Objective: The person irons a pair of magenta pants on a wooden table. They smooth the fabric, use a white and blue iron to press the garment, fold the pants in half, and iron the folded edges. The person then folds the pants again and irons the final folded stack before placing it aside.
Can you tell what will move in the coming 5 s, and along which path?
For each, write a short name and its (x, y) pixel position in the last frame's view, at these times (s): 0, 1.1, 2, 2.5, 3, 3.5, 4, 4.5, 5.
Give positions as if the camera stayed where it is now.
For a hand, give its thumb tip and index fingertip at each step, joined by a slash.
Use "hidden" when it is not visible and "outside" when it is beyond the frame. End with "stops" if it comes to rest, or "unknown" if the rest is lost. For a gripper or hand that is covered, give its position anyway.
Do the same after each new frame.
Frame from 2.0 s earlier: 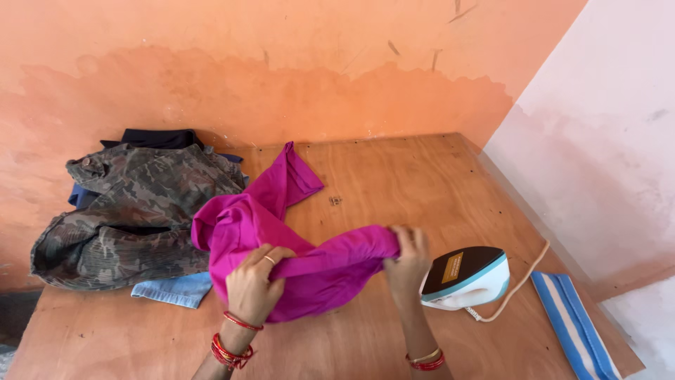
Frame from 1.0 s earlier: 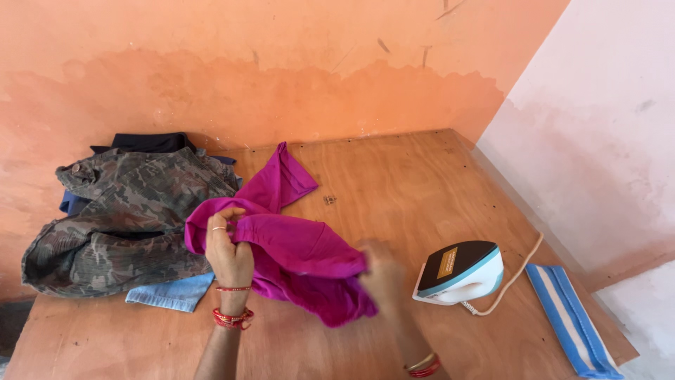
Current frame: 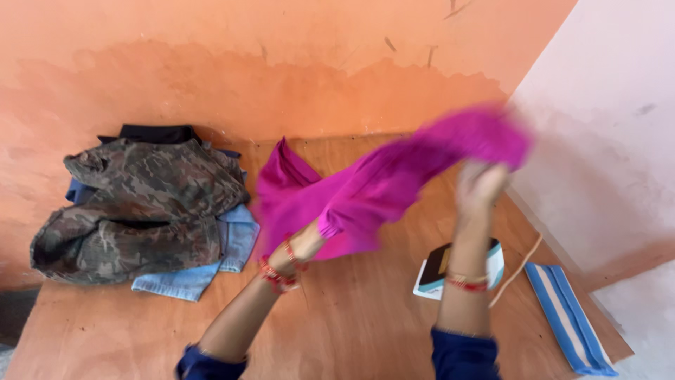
magenta pants: (364, 195) (307, 234) (295, 258) (292, 258) (293, 236) (316, 141) (318, 221) (318, 227) (321, 215)
left hand: (341, 232)/(345, 200) (226, 235)/(216, 219) (196, 238)/(176, 217) (212, 243)/(211, 220) (212, 233)/(213, 218) (195, 203)/(188, 193) (250, 209)/(245, 191) (276, 257)/(260, 230) (273, 219)/(257, 197)
right hand: (515, 139)/(510, 117) (327, 195)/(332, 173) (351, 293)/(346, 287) (396, 220)/(397, 221) (434, 185)/(437, 184) (561, 137)/(548, 122) (375, 176)/(384, 166) (402, 183)/(416, 180) (330, 198)/(335, 182)

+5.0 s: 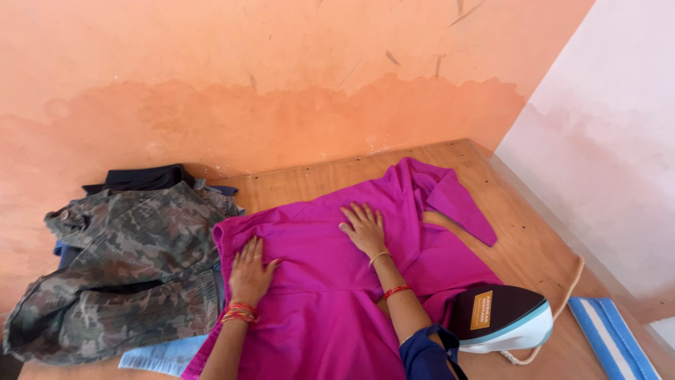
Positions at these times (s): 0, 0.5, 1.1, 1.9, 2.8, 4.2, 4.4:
white and blue iron: (501, 319) (501, 319) (501, 319) (501, 319) (501, 319) (502, 291) (392, 245)
cream iron power cord: (564, 301) (564, 301) (564, 301) (564, 301) (564, 301) (616, 318) (529, 272)
left hand: (281, 257)/(262, 234) (280, 262)/(258, 237) (287, 262)/(256, 235) (265, 258)/(256, 236) (258, 266)/(262, 252) (290, 283)/(272, 267) (289, 285)/(271, 268)
right hand: (341, 225)/(345, 208) (306, 250)/(301, 232) (297, 207)/(299, 198) (350, 214)/(364, 193) (349, 284)/(350, 259) (515, 280)/(527, 254) (394, 235)/(410, 218)

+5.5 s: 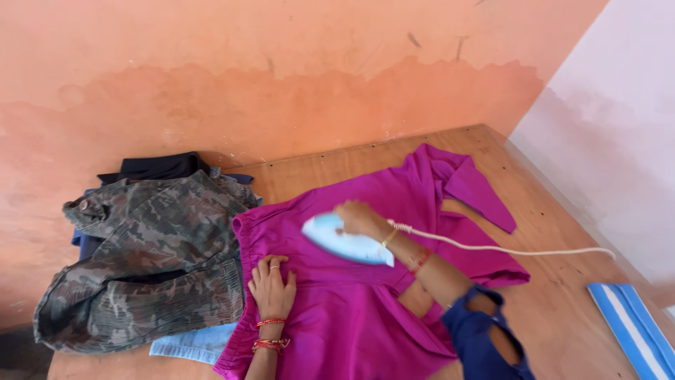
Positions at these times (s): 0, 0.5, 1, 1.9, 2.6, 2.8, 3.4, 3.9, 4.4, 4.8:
white and blue iron: (346, 239) (377, 202) (349, 244) (389, 188) (385, 202) (364, 242) (404, 197) (346, 211) (351, 206) (360, 256)
cream iron power cord: (501, 249) (510, 253) (504, 250) (515, 247) (519, 243) (511, 240) (531, 260) (497, 228) (497, 230) (509, 245)
left hand: (292, 272)/(283, 259) (288, 275)/(284, 252) (297, 241)/(298, 221) (306, 223)/(295, 203) (305, 221)/(294, 201) (303, 223)/(293, 202) (295, 224)/(280, 203) (284, 229)/(283, 208) (278, 227)/(273, 205) (286, 228)/(282, 207)
right hand: (339, 234)/(341, 220) (371, 189)/(380, 177) (341, 242)/(343, 222) (384, 176)/(394, 164) (380, 193)/(385, 186) (356, 241)/(359, 233) (396, 187)/(406, 176) (339, 207)/(345, 195) (347, 203)/(350, 192) (357, 259)/(354, 245)

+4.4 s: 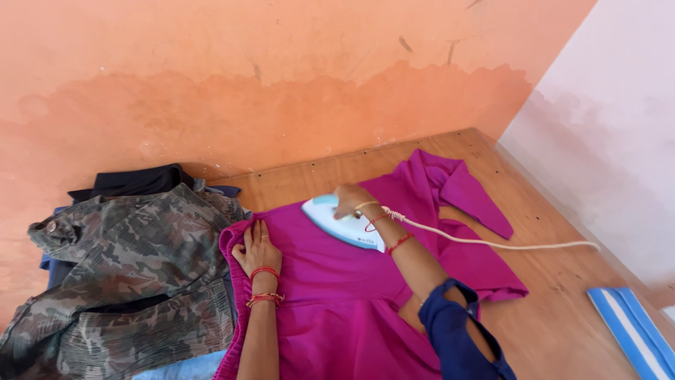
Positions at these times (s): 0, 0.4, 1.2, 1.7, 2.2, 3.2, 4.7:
white and blue iron: (343, 222) (354, 277) (319, 221) (374, 230) (389, 265) (348, 238) (386, 292)
cream iron power cord: (494, 245) (508, 263) (479, 245) (516, 259) (530, 272) (496, 233) (515, 280)
left hand: (266, 246)/(260, 223) (274, 248)/(270, 226) (255, 283)/(243, 261) (250, 284)/(243, 259) (245, 284)/(239, 260) (252, 286)/(246, 262) (246, 286)/(239, 260)
right hand: (338, 219)/(341, 207) (350, 281)/(347, 265) (313, 213)/(317, 199) (368, 224)/(375, 207) (382, 259)/(386, 241) (343, 234)/(344, 223) (374, 289)/(378, 269)

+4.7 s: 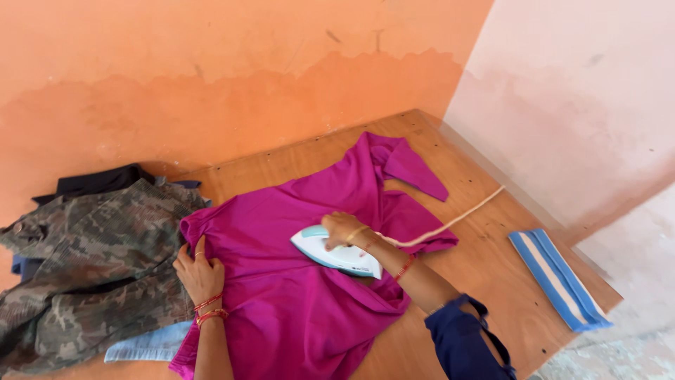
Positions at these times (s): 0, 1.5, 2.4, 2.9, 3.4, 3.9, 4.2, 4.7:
white and blue iron: (337, 251) (455, 155) (432, 154) (461, 158) (432, 165) stops
cream iron power cord: (445, 225) (505, 242) (497, 230) (514, 234) (498, 238) (481, 250) (486, 248) (524, 242)
left hand: (210, 260)/(201, 238) (367, 231)/(356, 218) (370, 231)/(358, 216) stops
right hand: (327, 250)/(329, 232) (458, 158)/(464, 156) (435, 157)/(439, 158) (464, 162)/(468, 164) (434, 170)/(437, 171) (514, 188)/(524, 189) (546, 193)/(544, 186) (647, 270)/(652, 260)

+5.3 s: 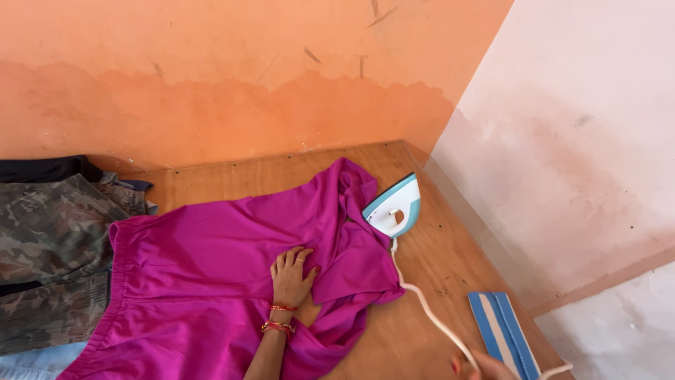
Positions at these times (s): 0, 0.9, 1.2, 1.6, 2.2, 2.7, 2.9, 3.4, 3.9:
white and blue iron: (394, 207) (394, 207) (394, 207) (391, 204) (414, 187) (425, 185) (425, 188) (427, 192) (408, 192)
cream iron power cord: (445, 329) (370, 319) (348, 294) (419, 316) (358, 287) (360, 275) (362, 277) (361, 281) (356, 283)
left hand: (316, 267)/(308, 248) (312, 271)/(305, 251) (311, 268)/(304, 249) (310, 264)/(301, 244) (297, 259)/(291, 237) (344, 208)/(357, 192) (355, 204)/(360, 196) (390, 210)/(392, 199) (347, 251)/(351, 246)
right hand: (453, 346)/(447, 344) (327, 275)/(329, 279) (405, 339)/(388, 332) (393, 215)/(415, 212) (414, 185)/(418, 193) (428, 183)/(430, 193) (427, 184)/(429, 194) (430, 188)/(432, 197) (407, 190)/(411, 196)

